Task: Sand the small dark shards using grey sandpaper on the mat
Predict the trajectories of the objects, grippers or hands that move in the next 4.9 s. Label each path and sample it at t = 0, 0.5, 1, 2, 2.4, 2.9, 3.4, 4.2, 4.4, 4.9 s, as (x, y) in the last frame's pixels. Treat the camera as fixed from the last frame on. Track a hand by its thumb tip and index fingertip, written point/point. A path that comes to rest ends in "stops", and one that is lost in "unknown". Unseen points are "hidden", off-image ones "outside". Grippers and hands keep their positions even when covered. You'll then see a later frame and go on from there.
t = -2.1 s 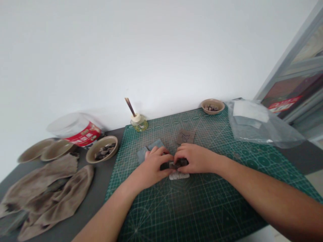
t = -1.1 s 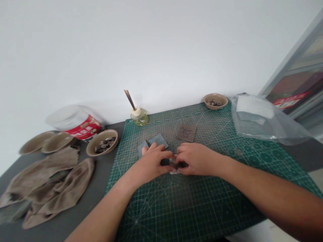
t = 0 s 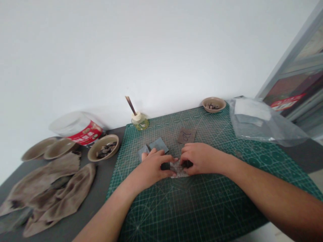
small dark shard: (184, 165) (179, 168) (184, 160) (183, 161) (179, 165) (174, 156) (154, 149) (152, 141) (149, 137) (151, 140)
brown sandpaper with pale grey back: (178, 170) (174, 172) (179, 169) (179, 170) (176, 171) (179, 169) (175, 170) (204, 147) (217, 125) hidden
left hand: (174, 174)/(175, 164) (174, 175)/(175, 165) (174, 175)/(175, 163) (174, 175)/(176, 163) (173, 174)/(174, 166) (173, 161)/(173, 161) (159, 148)/(154, 155) (156, 144)/(155, 140) (153, 140)/(149, 139) (155, 142)/(151, 140)
right hand: (183, 173)/(182, 168) (184, 174)/(181, 169) (182, 172)/(184, 166) (182, 168)/(183, 162) (182, 173)/(182, 167) (175, 161)/(174, 156) (178, 179)/(173, 161) (202, 147)/(204, 147) (213, 128)/(215, 128) (191, 126)/(194, 120)

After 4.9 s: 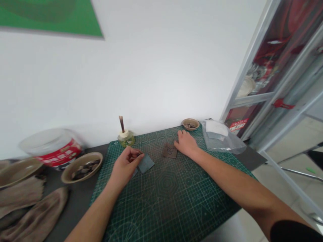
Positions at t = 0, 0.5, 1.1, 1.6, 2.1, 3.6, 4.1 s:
small dark shard: (140, 155) (143, 157) (149, 161) (154, 161) (152, 162) (152, 165) (153, 162)
brown sandpaper with pale grey back: (170, 151) (167, 150) (156, 159) (162, 156) (160, 161) (157, 162) (163, 153)
left hand: (144, 156)/(140, 155) (147, 159)/(144, 156) (152, 164)/(148, 164) (154, 164)/(151, 161) (155, 166)/(152, 164) (155, 169)/(154, 166) (155, 167)/(153, 162)
right hand: (175, 142)/(177, 137) (165, 152)/(169, 148) (155, 165)/(155, 162) (159, 162)/(157, 158) (157, 166)/(151, 162) (157, 168)/(152, 166) (161, 159)/(157, 158)

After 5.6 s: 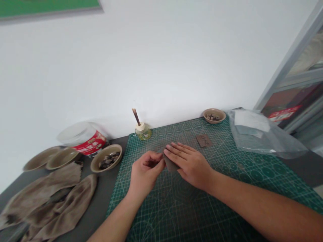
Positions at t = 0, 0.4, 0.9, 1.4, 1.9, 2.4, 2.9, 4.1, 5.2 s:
small dark shard: hidden hidden (161, 153) (161, 154) (162, 156) (163, 157) hidden (166, 159) (167, 158)
brown sandpaper with pale grey back: (170, 163) (169, 167) (175, 152) (168, 166) (169, 162) (173, 162) (170, 170) (173, 159) (180, 170)
left hand: (164, 162)/(161, 165) (165, 160)/(162, 162) (164, 157)/(160, 153) (165, 161)/(160, 164) (167, 164)/(159, 164) (167, 161)/(158, 163) (166, 165)/(157, 166) (167, 162)/(163, 164) (170, 162)/(167, 157)
right hand: (174, 170)/(163, 155) (176, 168)/(163, 154) (176, 157)/(168, 147) (172, 169)/(161, 158) (173, 168)/(162, 156) (172, 166)/(164, 154) (173, 170)/(162, 158) (173, 164)/(165, 153) (181, 173)/(178, 155)

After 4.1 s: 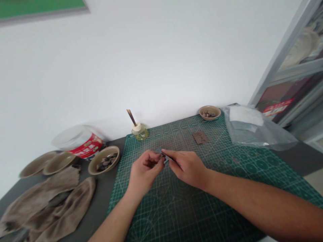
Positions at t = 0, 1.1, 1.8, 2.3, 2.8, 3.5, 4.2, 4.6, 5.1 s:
small dark shard: (163, 157) (164, 157) (182, 150) (180, 159) (178, 172) (181, 176) (183, 171) (179, 174) (183, 171)
brown sandpaper with pale grey back: (169, 157) (176, 169) (183, 169) (185, 174) (177, 181) (176, 179) stops
left hand: (164, 161)/(160, 163) (166, 161)/(163, 156) (182, 186)/(187, 172) (181, 191)/(186, 187) (176, 183)/(177, 171) (176, 186)/(178, 172) stops
right hand: (170, 163)/(161, 152) (178, 170)/(175, 153) (182, 153)/(179, 149) (181, 166)/(179, 159) (179, 178)/(177, 173) (178, 180)/(179, 177) (180, 178)/(181, 176) stops

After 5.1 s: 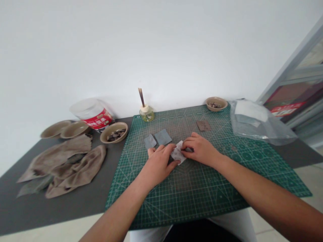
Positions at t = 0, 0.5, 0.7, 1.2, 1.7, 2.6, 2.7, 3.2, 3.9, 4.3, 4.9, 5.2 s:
small dark shard: (183, 150) (181, 149) (181, 156) (183, 153) (182, 151) (177, 153) (174, 152) (161, 144) (166, 148) hidden hidden hidden
brown sandpaper with pale grey back: (178, 153) (178, 153) (177, 152) (178, 152) (178, 153) (183, 156) (183, 154) (182, 145) (191, 129) (187, 133) (181, 140) (181, 140)
left hand: (177, 161)/(177, 150) (178, 161)/(176, 149) (178, 161)/(177, 149) (178, 161)/(176, 149) (178, 161)/(177, 149) (174, 157)/(178, 153) (172, 156)/(176, 152) (162, 147)/(162, 144) (166, 151)/(168, 150) (169, 161)/(170, 162) (165, 156)/(167, 156) (157, 151)/(158, 150)
right hand: (180, 156)/(182, 154) (181, 154)/(183, 154) (181, 156)/(183, 155) (179, 155)/(182, 154) (179, 154)/(182, 154) (178, 157)/(179, 149) (178, 157)/(180, 145) (185, 154)/(182, 136) (190, 131)/(188, 117) (166, 140)/(165, 128) (162, 143)/(158, 128) (161, 143)/(155, 127)

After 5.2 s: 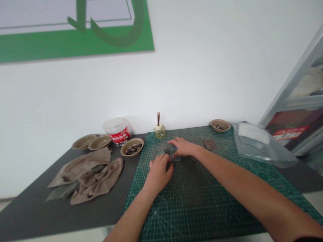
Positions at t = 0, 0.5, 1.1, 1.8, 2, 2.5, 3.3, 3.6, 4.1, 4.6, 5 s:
small dark shard: hidden hidden (177, 153) (181, 146) (181, 144) (181, 146) stops
blue-grey sandpaper square: (174, 153) (170, 156) (178, 145) (191, 141) (190, 143) (186, 145) (188, 146) (186, 147) (188, 148) stops
small blue-grey sandpaper piece: (161, 154) (155, 157) (148, 161) stops
left hand: (170, 165)/(171, 165) (160, 165)/(161, 166) (177, 155)/(174, 156) (182, 147)/(181, 147) (180, 147)/(182, 145) (182, 148)/(179, 145) (180, 150)/(180, 146) (180, 150)/(180, 147) stops
right hand: (173, 159)/(168, 144) (167, 164)/(165, 154) (175, 139)/(175, 137) (186, 141)/(186, 144) (186, 144)/(186, 144) (185, 147)/(183, 144) (183, 148)/(180, 146) (184, 149)/(179, 147) (184, 149)/(180, 148) stops

